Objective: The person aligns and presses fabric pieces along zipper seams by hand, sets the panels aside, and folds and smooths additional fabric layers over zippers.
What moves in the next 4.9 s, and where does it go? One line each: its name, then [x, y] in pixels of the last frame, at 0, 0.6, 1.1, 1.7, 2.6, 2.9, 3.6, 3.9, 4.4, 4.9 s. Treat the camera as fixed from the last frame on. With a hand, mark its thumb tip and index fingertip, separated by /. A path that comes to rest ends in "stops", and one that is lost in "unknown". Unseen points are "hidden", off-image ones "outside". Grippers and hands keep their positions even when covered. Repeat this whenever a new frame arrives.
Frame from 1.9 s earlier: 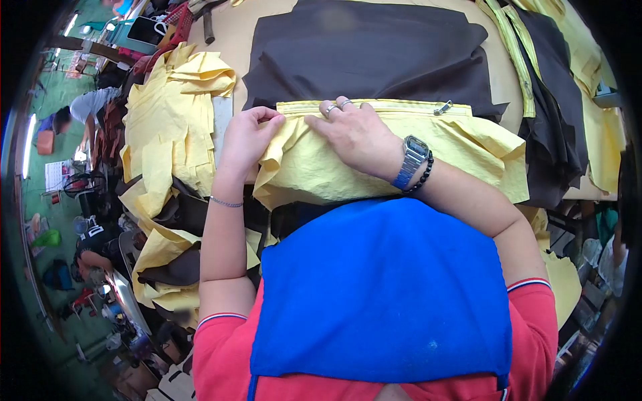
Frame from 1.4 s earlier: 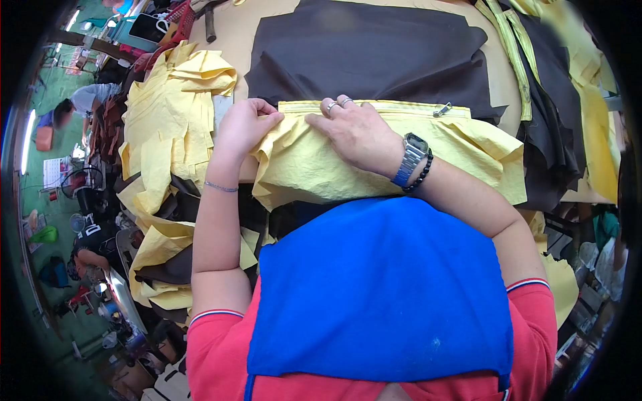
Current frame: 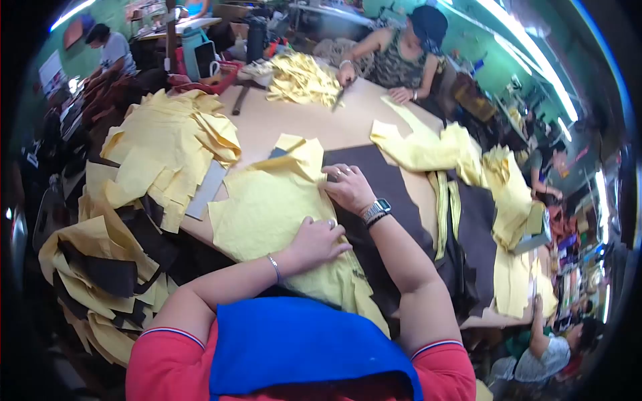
brown leather panel with yellow lining and zipper: [326, 221] [378, 212] [406, 115] [338, 189] stops
yellow fabric lining piece: [160, 148] [160, 148] [160, 148] [160, 148] [191, 139] [222, 95] [267, 290] [300, 257] [321, 273] [309, 273]
left hand: [348, 247]/[337, 234] [305, 205]/[317, 193] [307, 62]/[328, 46] [238, 158]/[236, 139] [219, 72]/[215, 78] outside [98, 113]/[110, 115] [178, 148]/[174, 137] [301, 235]/[294, 231] [285, 239]/[279, 232]
right hand: [329, 187]/[322, 183] [465, 193]/[469, 183] [491, 138]/[489, 120] [347, 288]/[349, 276] [351, 280]/[354, 275] [354, 270]/[357, 263] [362, 221]/[347, 226] [367, 250]/[379, 249] [375, 266]/[377, 267] [346, 252]/[348, 252]

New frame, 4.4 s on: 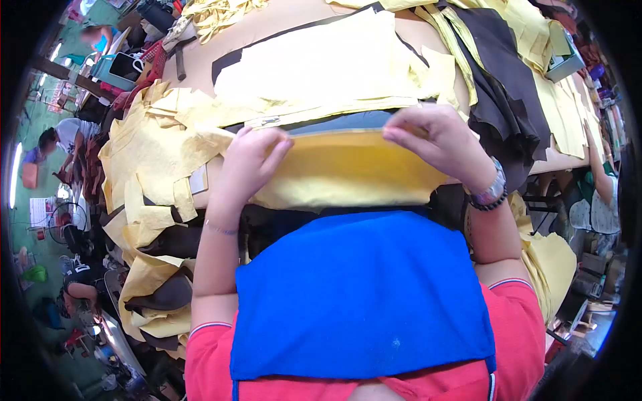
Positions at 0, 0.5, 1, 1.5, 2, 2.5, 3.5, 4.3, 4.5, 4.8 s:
brown leather panel with yellow lining and zipper: [321, 68] [321, 68] [321, 68] [321, 68] [318, 85] [320, 84] [324, 82] stops
yellow fabric lining piece: [341, 170] [335, 173] [339, 169] [340, 156] [340, 164] [342, 162] [361, 157] [368, 158] stops
left hand: [290, 143]/[284, 142] [282, 155]/[276, 152] [314, 143]/[311, 142] [317, 124]/[313, 124] [319, 136]/[313, 138] [319, 137]/[312, 138] [367, 182]/[349, 132] [389, 182]/[375, 131] stops
right hand: [390, 135]/[396, 134] [357, 133]/[362, 130] [359, 139]/[361, 134] [357, 117]/[363, 116] [362, 133]/[366, 133] [363, 134]/[367, 131] [383, 128]/[388, 126] [396, 132]/[403, 132] [404, 133]/[410, 134] [408, 128]/[411, 129]

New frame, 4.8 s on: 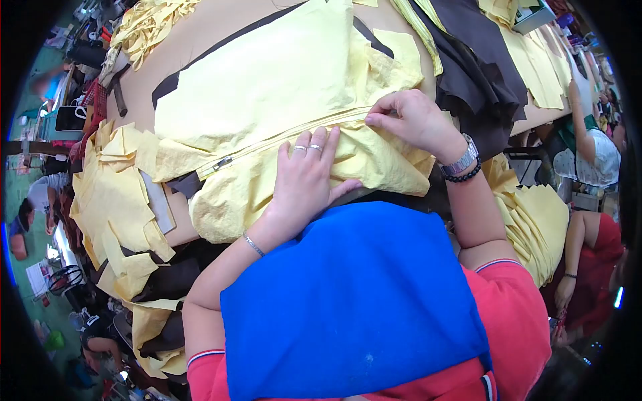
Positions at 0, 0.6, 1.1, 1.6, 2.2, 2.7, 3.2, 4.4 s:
brown leather panel with yellow lining and zipper: [269, 82] [271, 83] [271, 83] [280, 81] [283, 77] [283, 78] [279, 77] [252, 96]
yellow fabric lining piece: [321, 168] [324, 167] [324, 167] [326, 163] [327, 159] [327, 160] [324, 160] [287, 188]
left hand: [358, 183]/[333, 129] [361, 180]/[336, 125] [372, 170]/[344, 119] [379, 172]/[354, 117] [381, 171]/[356, 116] [383, 171]/[359, 115] [389, 171]/[368, 113] [244, 167]/[239, 166]
right hand: [367, 120]/[372, 118] [365, 117]/[371, 113] [364, 118]/[370, 115] [386, 115]/[389, 112] [385, 113]/[388, 108] [382, 114]/[386, 108] [393, 109]/[395, 105] [283, 168]/[268, 149]

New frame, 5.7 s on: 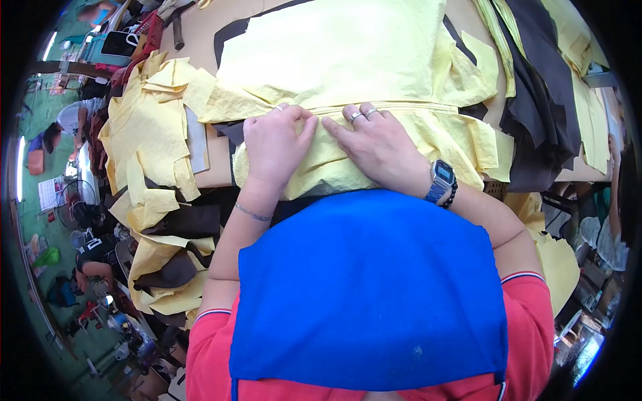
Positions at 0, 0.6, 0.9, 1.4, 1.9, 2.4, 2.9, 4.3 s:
left hand: [312, 120]/[302, 120] [295, 122]/[285, 123] [295, 121]/[285, 124] [277, 134]/[269, 129] [267, 127]/[266, 128] [280, 130]/[268, 128] [287, 132]/[277, 124] [268, 127]/[264, 129]
right hand: [346, 140]/[331, 118] [346, 141]/[329, 118] [346, 141]/[330, 119] [317, 152]/[307, 119] [316, 152]/[305, 119] [317, 152]/[305, 120] [316, 151]/[306, 119] [316, 146]/[300, 118]

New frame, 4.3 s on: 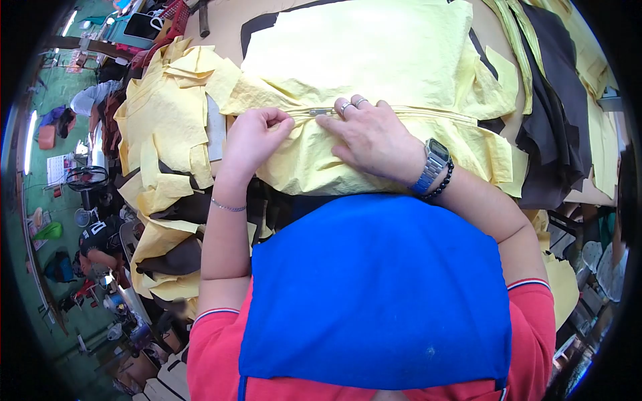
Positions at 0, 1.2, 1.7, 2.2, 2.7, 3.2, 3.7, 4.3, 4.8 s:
brown leather panel with yellow lining and zipper: [359, 56] [357, 58] [355, 58] [357, 58] [356, 60] [359, 52] [375, 50] [369, 63] [370, 69]
left hand: [291, 121]/[287, 124] [290, 120]/[283, 121] [292, 120]/[282, 122] [273, 129]/[272, 132] [272, 128]/[267, 125] [273, 126]/[275, 115] [280, 123]/[277, 114] [278, 122]/[275, 116] [310, 115]/[314, 106]
right hand: [339, 145]/[325, 116] [339, 144]/[320, 117] [334, 139]/[316, 118] [317, 135]/[303, 117] [317, 134]/[304, 119] [292, 122]/[295, 114] [329, 118]/[337, 110] [477, 129]/[479, 121] [359, 187]/[362, 181]

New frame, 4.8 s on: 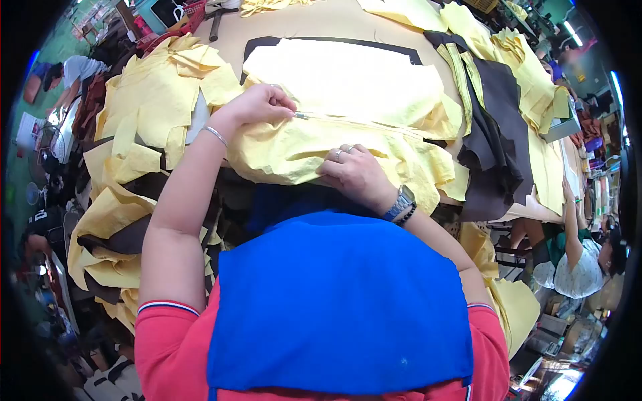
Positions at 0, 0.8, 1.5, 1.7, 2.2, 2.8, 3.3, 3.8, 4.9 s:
brown leather panel with yellow lining and zipper: [346, 85] [344, 86] [345, 86] [349, 85] [351, 85] [353, 86] [361, 84] [308, 103] [146, 222]
yellow fabric lining piece: [331, 158] [326, 168] [329, 163] [338, 166] [338, 169] [346, 165] [350, 163] [319, 181] [113, 212]
left hand: [289, 117]/[293, 112] [277, 115]/[285, 107] [278, 116]/[284, 109] [283, 116]/[281, 109] [383, 132]/[381, 121] [403, 144]/[399, 127] [369, 126]/[368, 110] [318, 154]/[314, 144] [125, 222]/[117, 220]
right hand: [322, 180]/[326, 174] [283, 172]/[278, 159] [299, 174]/[306, 163] [354, 155]/[373, 119] [389, 174]/[400, 151] [370, 190]/[370, 181] [412, 151]/[415, 144] [447, 131]/[448, 122] [458, 107]/[464, 104]

